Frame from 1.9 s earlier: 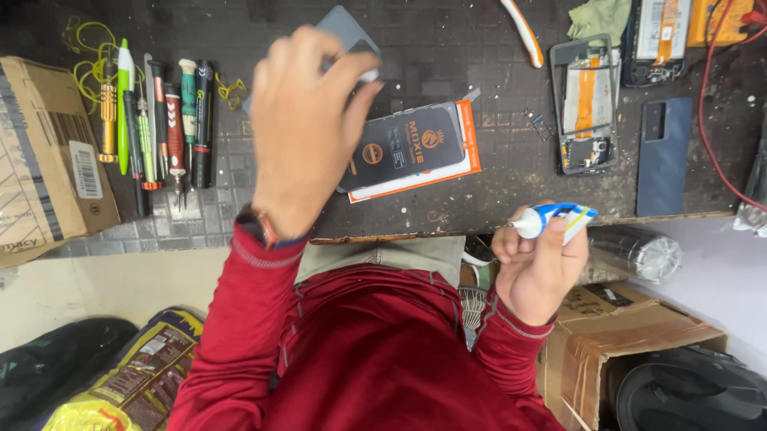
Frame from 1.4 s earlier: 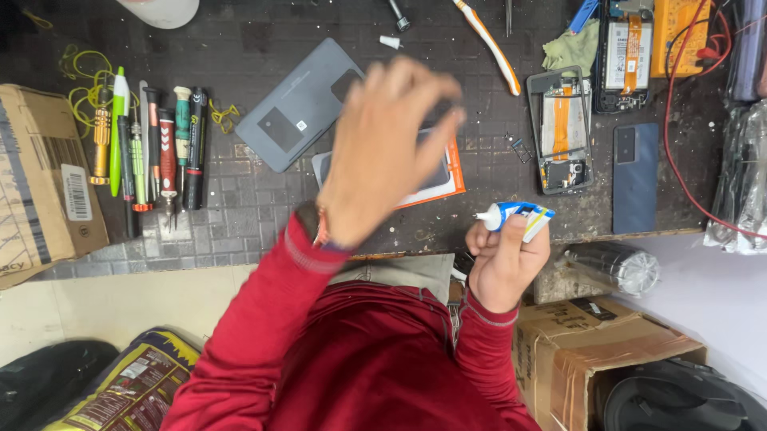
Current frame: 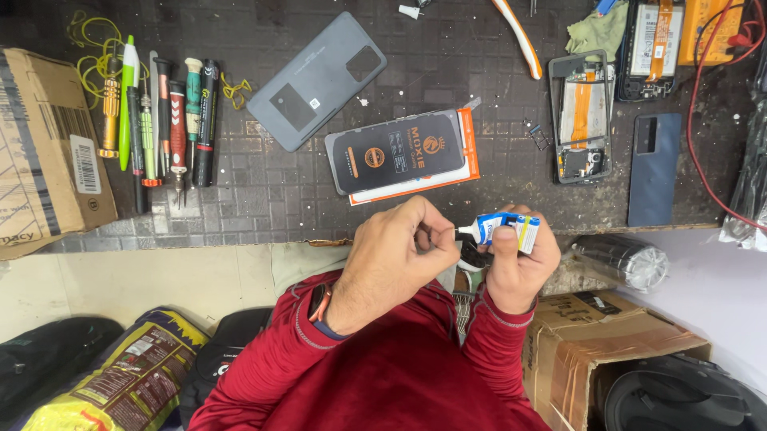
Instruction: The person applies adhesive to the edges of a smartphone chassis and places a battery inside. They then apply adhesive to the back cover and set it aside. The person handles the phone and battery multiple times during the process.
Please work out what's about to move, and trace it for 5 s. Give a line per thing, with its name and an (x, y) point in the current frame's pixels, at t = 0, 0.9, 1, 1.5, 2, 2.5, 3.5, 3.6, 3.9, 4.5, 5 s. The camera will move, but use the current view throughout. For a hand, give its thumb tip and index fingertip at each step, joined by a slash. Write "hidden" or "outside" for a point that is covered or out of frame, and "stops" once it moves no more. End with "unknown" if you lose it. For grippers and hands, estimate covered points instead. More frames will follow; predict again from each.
blue and white glue tube: (501, 229) (519, 207) (512, 207) (500, 192) (497, 192) (466, 205) (499, 213) (501, 212) (505, 210) (524, 209) (472, 208)
black Moxie phone screen: (395, 152) (403, 148) (404, 148) (418, 150) (394, 168) (387, 179) (384, 180) (355, 181) (308, 189) (291, 186) (308, 183)
silver phone chassis with black pad: hidden hidden hidden hidden (400, 165) (393, 177) (376, 186) stops
flat orange and white package: (411, 160) (411, 160) (411, 160) (439, 145) (407, 165) (399, 174) stops
left hand: (451, 240)/(438, 232) (419, 195)/(396, 117) (413, 195)/(399, 109) (423, 187)/(427, 108) (397, 207)/(405, 131) (396, 216)/(403, 144) (390, 219)/(399, 136) (369, 221)/(374, 135) (323, 226)/(313, 133) (314, 230)/(294, 135) (327, 225)/(309, 129)
right hand: (504, 228)/(501, 234) (517, 199)/(541, 166) (509, 200)/(529, 153) (494, 170)/(487, 148) (479, 177)/(467, 170) (448, 192)/(460, 194) (525, 183)/(495, 186) (524, 182)/(495, 184) (527, 180)/(500, 182) (519, 192)/(537, 174) (433, 186)/(434, 166)

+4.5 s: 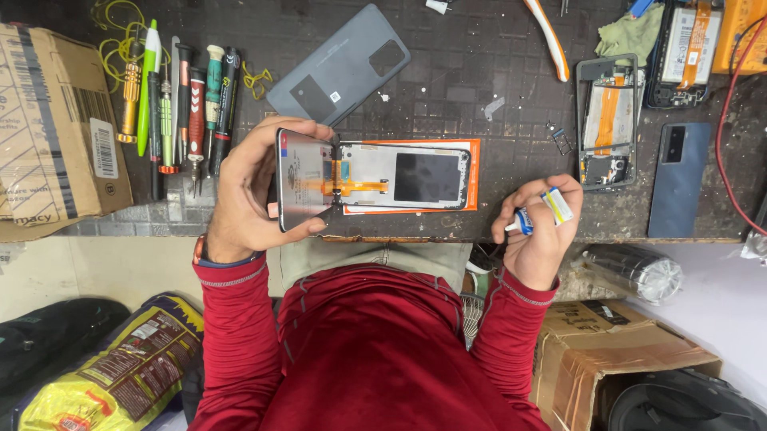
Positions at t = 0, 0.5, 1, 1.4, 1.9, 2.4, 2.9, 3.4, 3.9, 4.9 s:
blue and white glue tube: (538, 214) (476, 215) (379, 171) (379, 167) (379, 165) (369, 165) (363, 168) (357, 179) (355, 182) (372, 157)
black Moxie phone screen: (306, 180) (323, 178) (328, 183) (328, 184) (328, 186) (322, 180) (326, 176) (324, 174) (322, 172) (324, 180)
left hand: (326, 225)/(311, 128) (339, 221)/(326, 123) (343, 222)/(333, 131) stops
right hand: (535, 196)/(554, 180) (449, 187)/(452, 166) (332, 154)/(311, 125) (329, 156)/(313, 132) (329, 158)/(311, 136) (326, 146)/(310, 129) (329, 140)/(316, 123) (333, 141)/(327, 127) (327, 141)/(329, 130) (352, 112)/(357, 107)

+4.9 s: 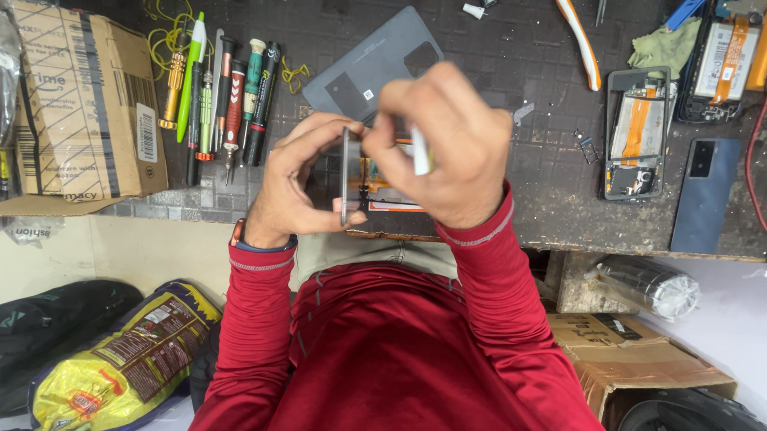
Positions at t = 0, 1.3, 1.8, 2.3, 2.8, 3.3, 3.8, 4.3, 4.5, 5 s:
blue and white glue tube: (418, 151) (752, 147) (722, 152) stops
black Moxie phone screen: (349, 176) (348, 183) (341, 187) stops
light green cloth: (663, 49) (663, 49) (656, 41) (597, 102) (531, 170) (494, 161) (490, 165) (490, 164) (491, 168) (498, 174)
hollow dark phone frame: (635, 133) (635, 133) (635, 133) (625, 128) stops
right hand: (384, 110)/(392, 105) (719, 160)/outside (640, 47)/(654, 42) unknown

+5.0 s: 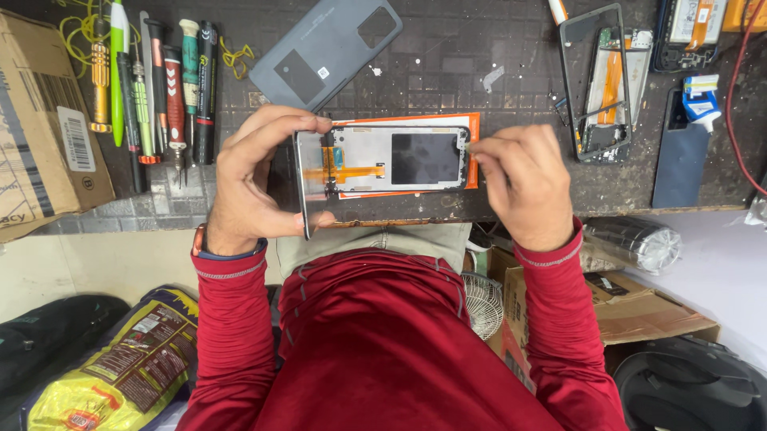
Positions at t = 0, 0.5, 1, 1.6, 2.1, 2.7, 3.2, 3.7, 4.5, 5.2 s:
blue and white glue tube: (701, 99) (701, 99) (701, 99) (701, 99) (701, 99) (701, 99) (710, 99) (749, 127) (474, 179) (385, 185)
black Moxie phone screen: (310, 181) (308, 180) (308, 184) (310, 191) (300, 191) (302, 186) (318, 185) (324, 181) (330, 179) (335, 180)
light green cloth: (472, 147) (468, 177) (647, 97) (685, 9) stops
left hand: (335, 215)/(315, 121) (334, 217)/(314, 122) (334, 219)/(315, 125) (334, 228)/(316, 133) (329, 226)/(306, 130) (333, 224)/(309, 128) (338, 220)/(322, 128) (339, 217)/(325, 125) (344, 214)/(327, 122) (344, 214)/(330, 120)
right hand: (481, 155)/(477, 145) (473, 182)/(471, 169) (687, 61)/(692, 56) (692, 369)/(686, 346) (708, 384)/(733, 380) (712, 112)/(740, 87) (694, 108)/(727, 85) (758, 136)/(752, 129) (489, 171)/(481, 155) (408, 178)/(394, 169)

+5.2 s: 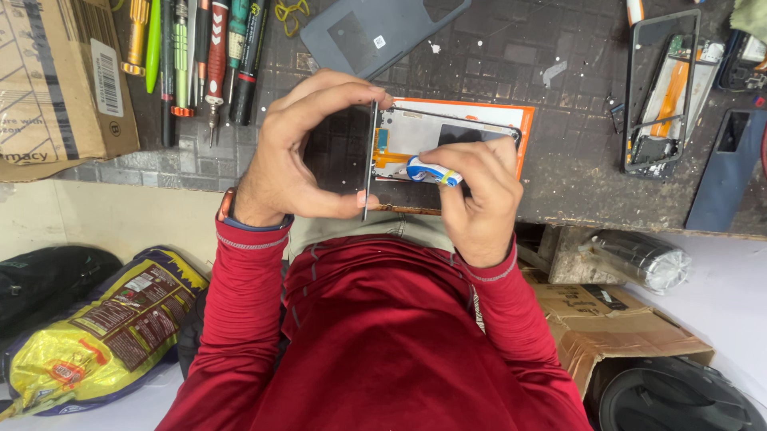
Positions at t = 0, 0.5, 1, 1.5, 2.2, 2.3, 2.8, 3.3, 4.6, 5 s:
blue and white glue tube: (433, 172) (410, 171) (407, 172) (409, 173) (417, 177) (419, 177) (425, 178) (431, 180) (456, 183) (463, 184)
right hand: (440, 168)/(429, 157) (423, 169)/(408, 159) (419, 172)/(408, 160) (423, 178)/(410, 160) (427, 178)/(416, 165) (428, 178)/(417, 166) (434, 177)/(424, 166) (441, 181)/(430, 167) (463, 189)/(449, 172) (466, 188)/(455, 174)

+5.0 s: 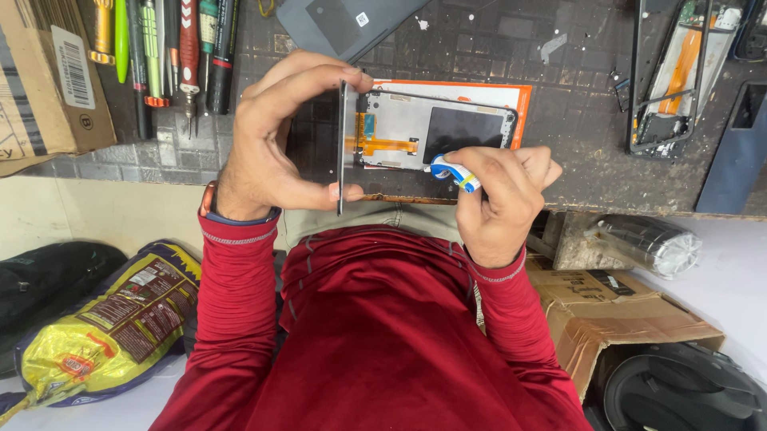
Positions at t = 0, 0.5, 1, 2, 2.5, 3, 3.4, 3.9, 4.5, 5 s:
blue and white glue tube: (454, 171) (466, 173) (477, 174) (492, 178) (500, 179) (506, 180) (513, 181) (520, 183) (530, 184) (535, 183)
black Moxie phone screen: (345, 146) (343, 144) (342, 143) (337, 144) (336, 142) (334, 143) stops
right hand: (464, 175)/(451, 159) (473, 178)/(462, 160) (486, 178)/(473, 161) (501, 183)/(489, 167) (507, 183)/(496, 167) (513, 187)/(502, 169) (519, 187)/(510, 170) (527, 184)/(519, 172) (538, 187)/(529, 174) (542, 189)/(532, 178)

